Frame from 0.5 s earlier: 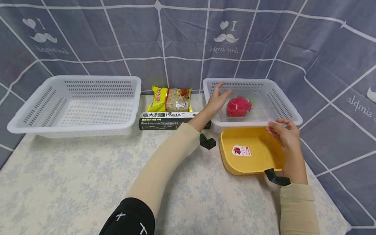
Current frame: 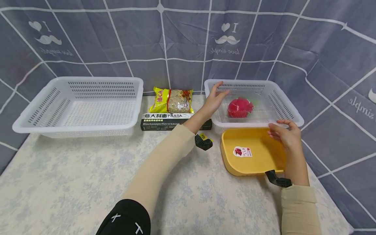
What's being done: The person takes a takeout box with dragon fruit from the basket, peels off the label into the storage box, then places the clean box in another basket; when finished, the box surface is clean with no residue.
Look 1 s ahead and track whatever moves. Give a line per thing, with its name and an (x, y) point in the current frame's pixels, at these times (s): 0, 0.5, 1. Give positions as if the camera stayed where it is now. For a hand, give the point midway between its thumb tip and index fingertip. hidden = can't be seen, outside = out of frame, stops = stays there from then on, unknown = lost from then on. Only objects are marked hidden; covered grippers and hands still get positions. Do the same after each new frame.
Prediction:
left hand: (224, 86) (219, 85) (211, 91)
right hand: (272, 122) (272, 120) (263, 116)

